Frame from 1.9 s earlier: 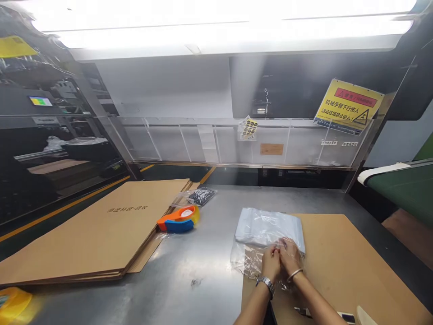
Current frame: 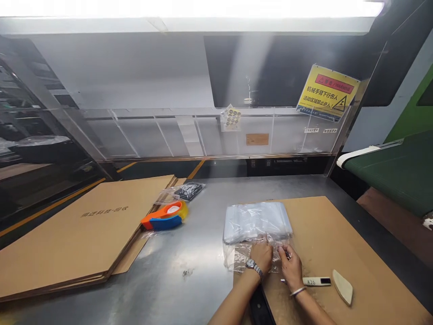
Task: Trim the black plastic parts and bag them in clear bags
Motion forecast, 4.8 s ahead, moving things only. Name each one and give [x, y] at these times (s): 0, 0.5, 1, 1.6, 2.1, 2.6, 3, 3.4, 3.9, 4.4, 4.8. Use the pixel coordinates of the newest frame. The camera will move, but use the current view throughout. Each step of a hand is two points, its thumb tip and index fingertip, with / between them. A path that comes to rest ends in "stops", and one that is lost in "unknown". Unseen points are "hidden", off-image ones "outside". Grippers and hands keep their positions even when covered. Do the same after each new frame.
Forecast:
black plastic housing: [260, 309] [260, 309] [260, 309] [263, 312] outside outside outside outside outside outside outside
small clear plastic bag: [273, 253] [273, 261] [272, 272] [229, 291] [235, 308] [242, 310] [244, 300] [248, 306] [253, 310] [252, 305] [253, 313]
left hand: [275, 251]/[274, 246] [267, 264]/[271, 263] [264, 280]/[265, 274] [220, 296]/[220, 282] [230, 308]/[232, 299] [231, 310]/[234, 304] [236, 309]/[238, 301] [239, 316]/[240, 296] [241, 309]/[242, 306] outside/[248, 312] outside
right hand: [279, 246]/[277, 248] [283, 264]/[282, 272] [283, 277]/[281, 280] [268, 316]/[271, 314] [286, 324]/outside outside outside outside outside outside outside

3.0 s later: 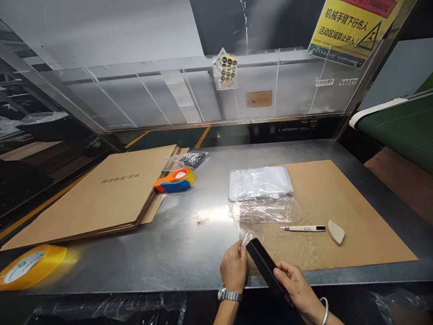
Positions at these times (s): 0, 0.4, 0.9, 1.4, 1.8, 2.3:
black plastic housing: [266, 267] [264, 269] [263, 276] [264, 268] [257, 260] [176, 311]
small clear plastic bag: [248, 240] [251, 244] [256, 247] [255, 243] [255, 248] [213, 279]
left hand: [241, 245]/[244, 241] [244, 250]/[245, 238] [246, 246]/[247, 244] [248, 258]/[252, 247] [260, 274]/[266, 261] [230, 281]/[240, 269]
right hand: [272, 267]/[274, 279] [279, 268]/[276, 274] [276, 271]/[282, 288] [279, 268]/[280, 278] [274, 258]/[272, 258] [246, 276]/[250, 283]

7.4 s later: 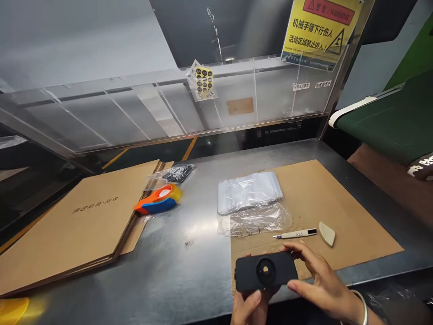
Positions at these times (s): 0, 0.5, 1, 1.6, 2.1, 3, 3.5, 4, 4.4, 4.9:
black plastic housing: [266, 271] [284, 305] [282, 304] [284, 308] [282, 315] [277, 319] [280, 318] stops
beige wedge-shaped pad: [327, 234] [327, 234] [327, 234] [327, 234] [326, 232] [300, 281] [324, 245] [328, 247] stops
left hand: [250, 293]/[246, 259] [270, 283]/[295, 289] [268, 283]/[300, 301] outside/[285, 289] outside/[285, 288] outside/[287, 292] outside/[291, 300] outside [269, 323]/outside [271, 313]/outside
right hand: [291, 282]/[285, 246] [302, 288]/[284, 249] [293, 277]/[285, 247] [303, 279]/[293, 256] [325, 234]/[324, 224] [304, 295]/[286, 272] [318, 250]/[314, 239] outside/[284, 313] outside/[283, 307] outside/[284, 307]

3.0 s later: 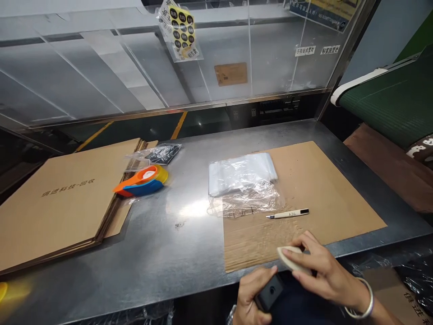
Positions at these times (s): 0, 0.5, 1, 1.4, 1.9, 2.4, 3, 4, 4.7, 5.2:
black plastic housing: [269, 293] [272, 292] [275, 296] [275, 293] [274, 295] [275, 292] [274, 283] [256, 270] [246, 267] [243, 266]
cream-handled craft knife: [288, 214] [288, 214] [288, 214] [288, 214] [288, 214] [288, 214] [288, 214] [285, 214] [286, 236] [279, 271]
beige wedge-shaped pad: [294, 259] [317, 223] [320, 225] stops
left hand: [268, 318]/[280, 269] [261, 305]/[283, 275] [262, 311]/[278, 307] [261, 297]/[285, 298] [263, 289]/[286, 300] unknown
right hand: [297, 271]/[280, 251] [311, 228]/[308, 218] [289, 321]/[277, 290] [285, 307]/[276, 283] [285, 306]/[277, 283] [287, 303]/[278, 280] [270, 245]/[266, 248] [289, 216]/[284, 210] [287, 240]/[282, 238] [279, 275]/[274, 285]

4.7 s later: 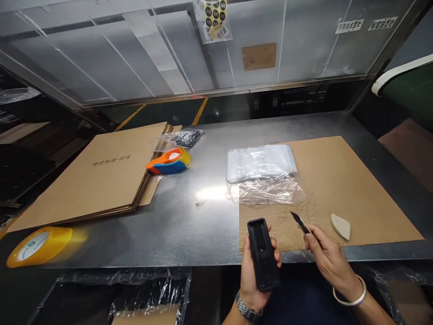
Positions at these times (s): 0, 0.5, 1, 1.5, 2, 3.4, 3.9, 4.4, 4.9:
black plastic housing: [262, 253] [259, 251] [243, 248] [241, 247] [238, 247] [226, 252] [223, 260] [225, 258] [233, 248]
cream-handled craft knife: [306, 231] [296, 262] [279, 276] [272, 284] [272, 284] [270, 286] [266, 286] [268, 284] [279, 258]
left hand: [251, 234]/[270, 227] [247, 234]/[264, 225] [227, 241]/[239, 222] unknown
right hand: [307, 235]/[301, 232] [298, 266]/[291, 275] [281, 278]/[289, 307] [275, 286]/[286, 310] [275, 286]/[287, 311] [284, 290]/[272, 280] [284, 291]/[269, 275] [288, 288]/[272, 274] [296, 267]/[278, 249]

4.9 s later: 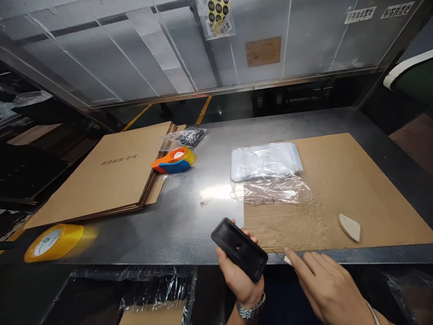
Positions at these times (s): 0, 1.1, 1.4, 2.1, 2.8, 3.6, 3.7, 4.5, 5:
black plastic housing: [239, 249] [245, 254] [246, 254] [247, 255] [253, 251] [255, 249] [256, 246] [267, 248] [280, 257]
cream-handled craft knife: [288, 261] [292, 277] [292, 276] [294, 277] [297, 273] [305, 298] [308, 287] [312, 271] [299, 271]
left hand: [219, 246]/[231, 224] [225, 248]/[240, 224] [226, 249]/[240, 225] [228, 250]/[242, 225] [236, 239]/[257, 233] [239, 237]/[255, 224] [241, 232]/[256, 221] [256, 229]/[272, 225] [268, 232]/[289, 237]
right hand: [305, 270]/[286, 250] [298, 282]/[286, 260] [298, 280]/[287, 260] [300, 281]/[289, 262] [302, 275]/[306, 286] [292, 273]/[298, 310] [296, 271]/[298, 294] [294, 271]/[303, 285] [291, 270]/[295, 279]

